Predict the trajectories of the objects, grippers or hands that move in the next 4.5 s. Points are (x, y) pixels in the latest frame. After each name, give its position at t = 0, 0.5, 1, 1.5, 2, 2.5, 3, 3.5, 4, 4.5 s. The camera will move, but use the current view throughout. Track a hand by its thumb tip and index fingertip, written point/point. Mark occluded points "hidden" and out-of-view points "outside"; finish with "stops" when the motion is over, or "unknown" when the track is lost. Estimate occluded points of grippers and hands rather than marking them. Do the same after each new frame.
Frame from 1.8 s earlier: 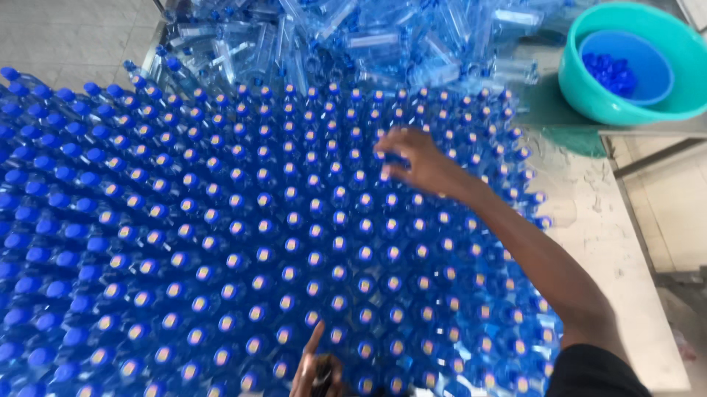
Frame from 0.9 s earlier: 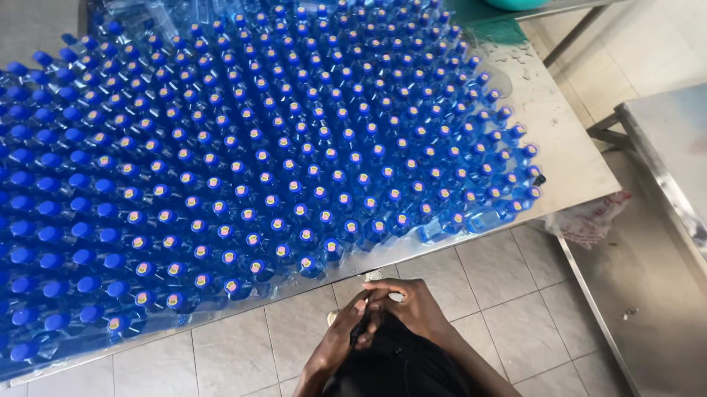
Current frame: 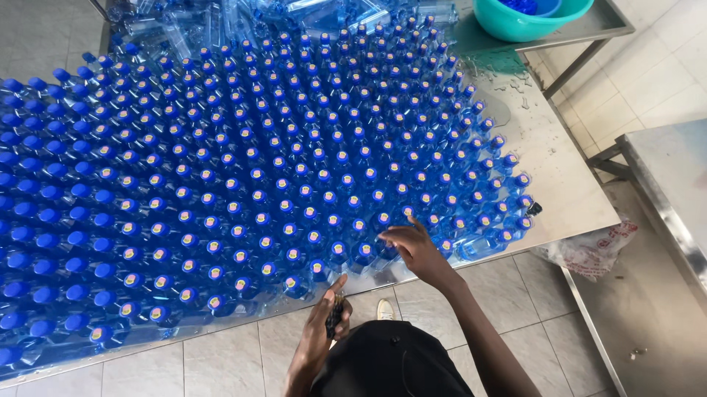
stack of dark plastic cap seals: (335, 316) (355, 306) (376, 300) (410, 294) (403, 292) (383, 276) (365, 272) (352, 275) (354, 274) (368, 275)
left hand: (329, 293)/(345, 275) (349, 279)/(360, 265) (371, 277)/(371, 255) (407, 268)/(424, 263) (396, 271)/(409, 257) (378, 253)/(392, 236) (359, 245)/(375, 232) (343, 255)/(360, 238) (344, 257)/(363, 241) (366, 250)/(381, 258)
right hand: (395, 245)/(379, 236) (392, 251)/(388, 243) (391, 280)/(381, 258) (410, 275)/(400, 259) (410, 266)/(393, 255) (390, 255)/(380, 231) (395, 213)/(384, 204) (386, 218)/(373, 216) (393, 232)/(373, 208) (373, 259)/(359, 242)

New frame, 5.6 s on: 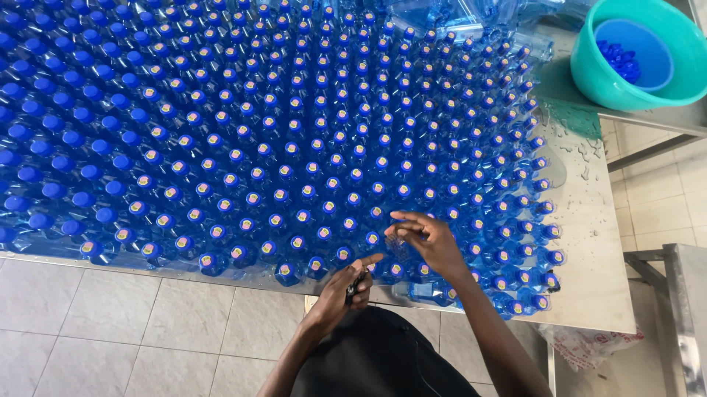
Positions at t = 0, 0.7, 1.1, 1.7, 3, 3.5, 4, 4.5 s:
stack of dark plastic cap seals: (355, 285) (360, 281) (345, 283) (346, 287) (359, 300) (345, 296) (329, 302) (327, 297)
left hand: (359, 261)/(381, 254) (375, 268)/(370, 281) (355, 268)/(361, 281) (356, 273)/(362, 284) (377, 284)/(376, 299) (357, 274)/(378, 280) (337, 279)/(357, 282) (335, 275)/(355, 279)
right hand: (397, 232)/(391, 215) (405, 223)/(400, 203) (398, 209)/(389, 195) (405, 226)/(394, 210) (373, 292)/(360, 279) (393, 230)/(389, 206) (404, 180)/(397, 164) (405, 196)/(402, 193)

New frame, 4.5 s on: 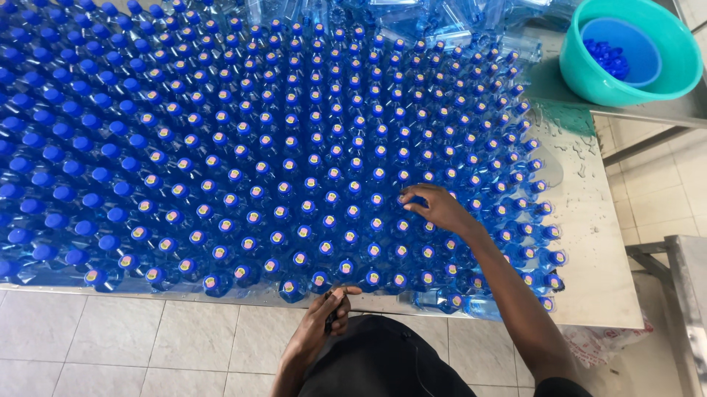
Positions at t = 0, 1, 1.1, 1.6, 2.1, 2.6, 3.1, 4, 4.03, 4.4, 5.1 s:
stack of dark plastic cap seals: (333, 312) (327, 300) (321, 302) (340, 298) (362, 276) (349, 268) (349, 268) (364, 267) (364, 267) (363, 268) (348, 269)
left hand: (339, 290)/(360, 293) (332, 277)/(360, 288) (324, 278)/(354, 291) (344, 268)/(355, 289) (363, 253)/(378, 269) (345, 246)/(373, 248) (345, 246)/(373, 248) (365, 242)/(381, 254) (365, 242)/(381, 254) (363, 242)/(383, 252) (345, 243)/(374, 248)
right hand: (405, 206)/(401, 204) (407, 207)/(399, 197) (406, 207)/(399, 197) (345, 287)/(337, 267) (374, 257)/(360, 241) (401, 167)/(389, 157) (408, 182)/(402, 180) (366, 251)/(355, 237) (367, 250)/(357, 238) (372, 247)/(360, 237) (398, 137)/(394, 131)

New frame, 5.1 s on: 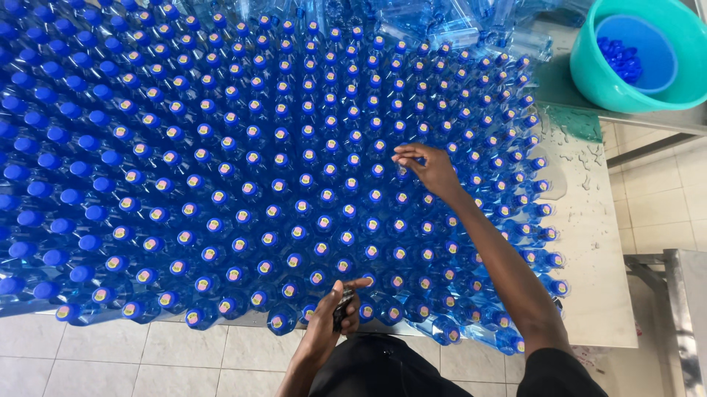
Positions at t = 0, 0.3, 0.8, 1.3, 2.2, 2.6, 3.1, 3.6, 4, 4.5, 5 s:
stack of dark plastic cap seals: (341, 309) (335, 308) (339, 306) (339, 308) (332, 313) (329, 315) (334, 310) (355, 309) (350, 309) (346, 293) (327, 304)
left hand: (338, 282)/(370, 283) (331, 282)/(363, 281) (336, 281)/(367, 282) (335, 283)/(366, 283) (329, 288)/(359, 287) (323, 289)/(355, 287) (328, 286)/(359, 283) (357, 282)/(372, 294) (350, 278)/(372, 289) (340, 268)/(373, 268) (319, 277)/(352, 274)
right hand: (399, 159)/(394, 150) (399, 162)/(390, 158) (404, 174)/(404, 167) (406, 182)/(392, 173) (408, 181)/(395, 171) (401, 184)/(391, 172) (415, 181)/(391, 163) (356, 290)/(345, 274) (363, 280)/(350, 266) (377, 237)/(373, 215) (398, 139)/(393, 132)

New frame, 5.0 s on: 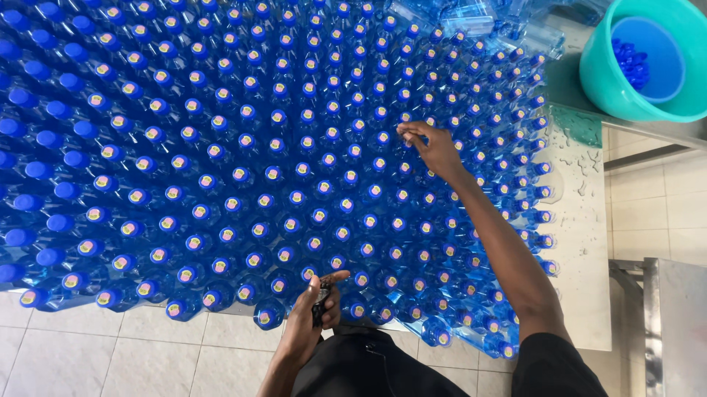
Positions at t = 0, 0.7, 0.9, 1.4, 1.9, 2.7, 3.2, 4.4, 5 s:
stack of dark plastic cap seals: (320, 304) (320, 302) (319, 301) (321, 299) (331, 293) (332, 301) (319, 305) (332, 293) (337, 294)
left hand: (314, 277)/(348, 274) (313, 275)/(347, 273) (312, 274)/(347, 272) (315, 272)/(347, 270) (329, 265)/(361, 263) (331, 274)/(363, 271) (313, 278)/(346, 271) (319, 266)/(354, 250) (330, 273)/(350, 291)
right hand: (406, 133)/(400, 124) (413, 134)/(402, 125) (416, 143)/(408, 134) (415, 152)/(402, 135) (391, 176)/(385, 156) (397, 173)/(393, 173) (408, 110)/(397, 104) (342, 291)/(325, 264) (341, 299)/(328, 266)

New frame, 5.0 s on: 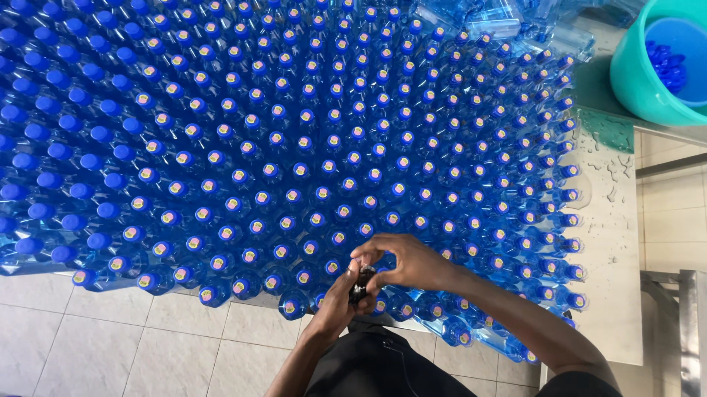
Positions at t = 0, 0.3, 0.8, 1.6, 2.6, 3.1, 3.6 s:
stack of dark plastic cap seals: (361, 285) (359, 298) (363, 294) (357, 296) (345, 285) (343, 279) (351, 271)
left hand: (354, 263)/(373, 283) (353, 266)/(385, 292) (345, 267)/(379, 270) (356, 273)/(367, 299) (336, 260)/(366, 255) (335, 255)/(363, 252) (344, 245)/(372, 240)
right hand: (365, 289)/(352, 258) (363, 279)/(348, 260) (357, 305)/(342, 265) (364, 287)/(349, 261) (433, 81)/(426, 70) (432, 95)/(428, 94) (398, 145)/(396, 150)

